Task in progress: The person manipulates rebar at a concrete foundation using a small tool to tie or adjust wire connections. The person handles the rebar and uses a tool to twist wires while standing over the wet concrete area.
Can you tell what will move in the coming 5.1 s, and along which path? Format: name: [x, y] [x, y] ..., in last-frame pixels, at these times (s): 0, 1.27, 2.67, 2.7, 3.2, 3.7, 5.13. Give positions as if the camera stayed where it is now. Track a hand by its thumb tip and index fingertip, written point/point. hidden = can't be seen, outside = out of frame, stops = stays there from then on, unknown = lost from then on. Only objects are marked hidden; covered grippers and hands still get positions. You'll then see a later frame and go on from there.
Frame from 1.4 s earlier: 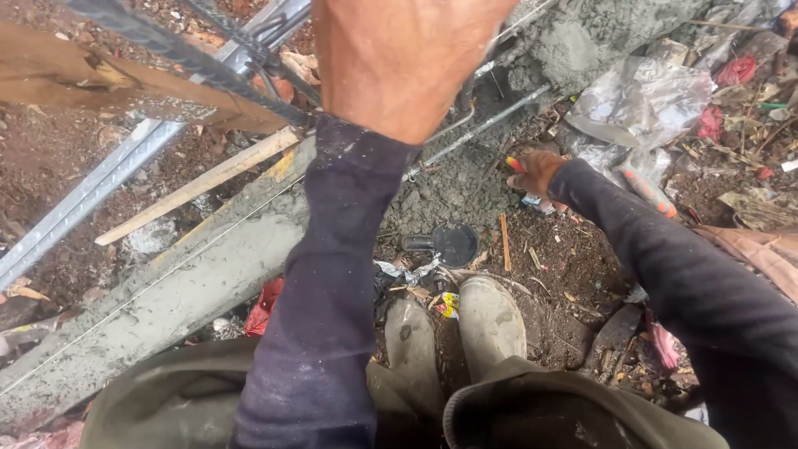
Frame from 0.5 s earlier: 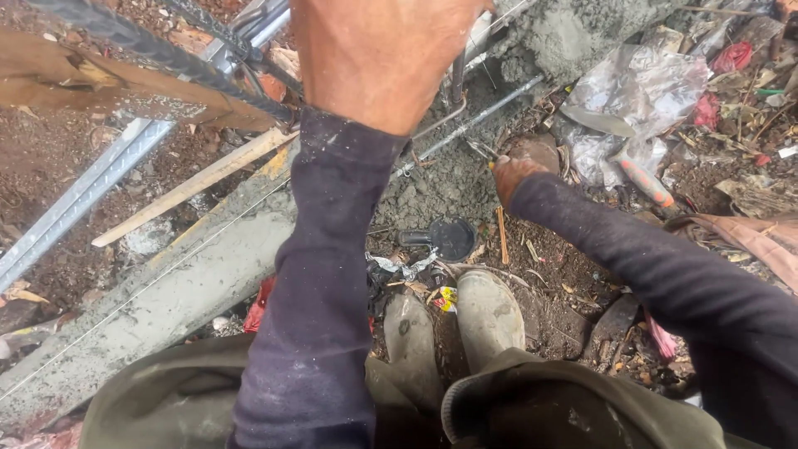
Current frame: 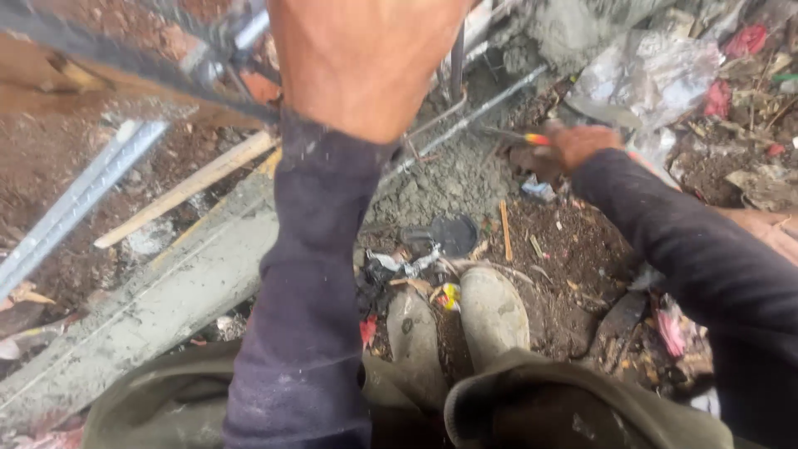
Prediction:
pliers with red and yellow handles: [529, 138] [495, 162] [470, 196] [462, 202] [478, 213] [473, 200] [481, 196]
left hand: outside [427, 19]/[408, 12] outside outside outside outside outside
right hand: [543, 151]/[559, 140] [513, 173]/[522, 167] [476, 221]/[489, 216] [463, 233]/[476, 229] [470, 234]/[483, 225] [483, 219]/[473, 203] [485, 206]/[472, 206]

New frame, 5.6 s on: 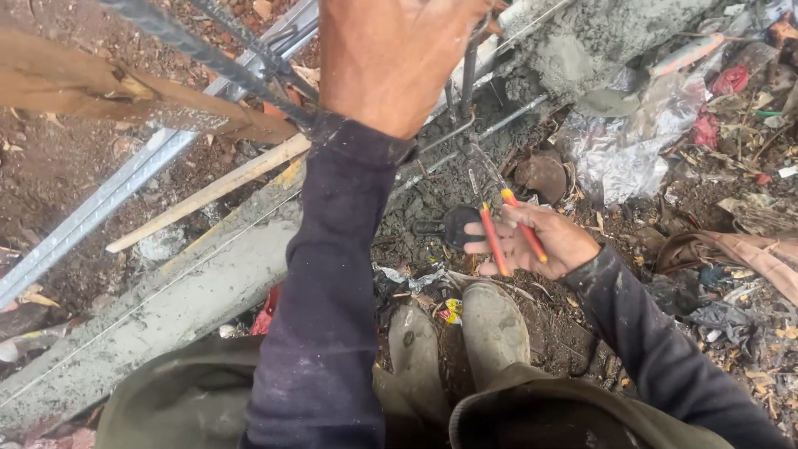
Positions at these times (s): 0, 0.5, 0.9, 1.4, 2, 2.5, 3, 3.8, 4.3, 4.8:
pliers with red and yellow handles: [496, 206] [483, 187] [605, 229] [509, 216] [500, 205] [504, 240] [499, 243] [528, 142] [549, 134] [578, 118]
right hand: [506, 206]/[482, 215] [479, 205]/[480, 209] [578, 271]/[581, 257] [504, 211]/[492, 216] [493, 211]/[498, 216] [502, 248]/[509, 243] [506, 238]/[502, 226] [489, 172]/[493, 173] [503, 155]/[505, 158] [517, 168]/[518, 163]

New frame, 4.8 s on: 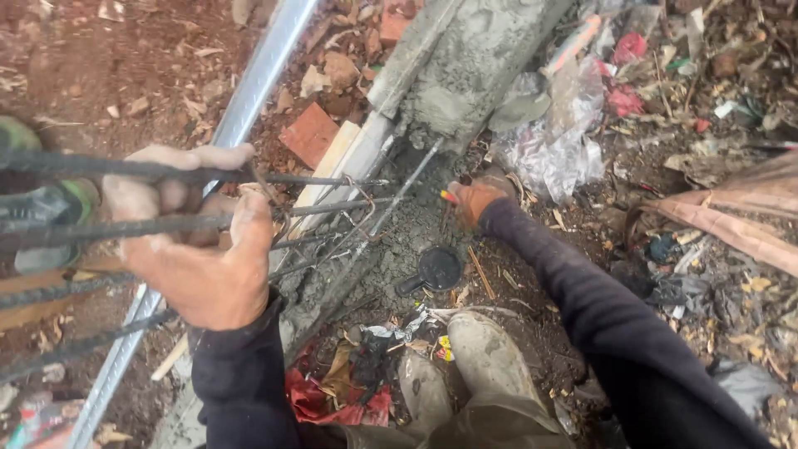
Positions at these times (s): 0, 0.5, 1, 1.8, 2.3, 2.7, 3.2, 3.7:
pliers with red and yellow handles: [445, 195] [431, 253] [436, 272] [389, 366] outside [309, 284] [413, 309] [305, 372]
left hand: [251, 189]/[181, 164] [252, 200]/[186, 181] [249, 210]/[179, 185] [294, 213]/[184, 169] [206, 251]/[116, 230] [215, 259]/[135, 243] [209, 238]/[124, 213] [209, 252]/[131, 231]
right hand: [458, 209]/[459, 202] [453, 262]/[453, 245] [450, 288]/[457, 277] [445, 306]/[451, 301] [538, 219]/[557, 213] [514, 101]/[524, 107] [528, 227]/[553, 215] [546, 123]/[515, 80]

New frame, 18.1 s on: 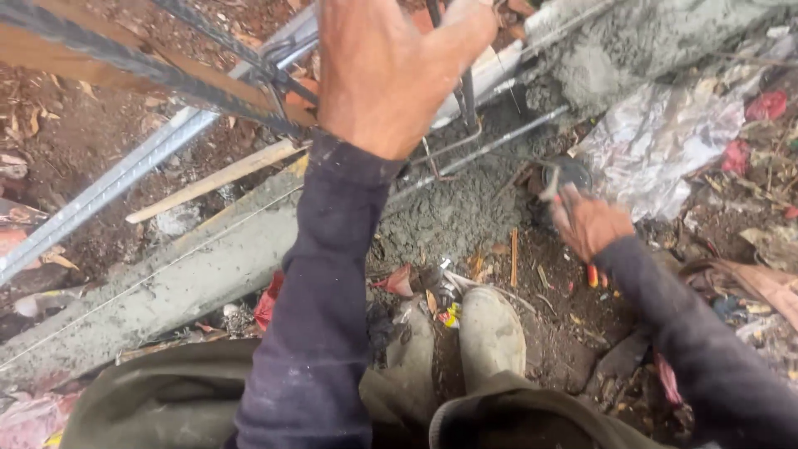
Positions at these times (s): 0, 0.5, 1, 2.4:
trowel with orange and grey handle: [552, 178] [505, 186] [471, 211] [431, 197]
left hand: outside/[436, 9] outside [479, 1]/outside outside
right hand: [555, 210]/[565, 197] [502, 202]/[515, 197] [458, 242]/[466, 236] [439, 216]/[435, 216]

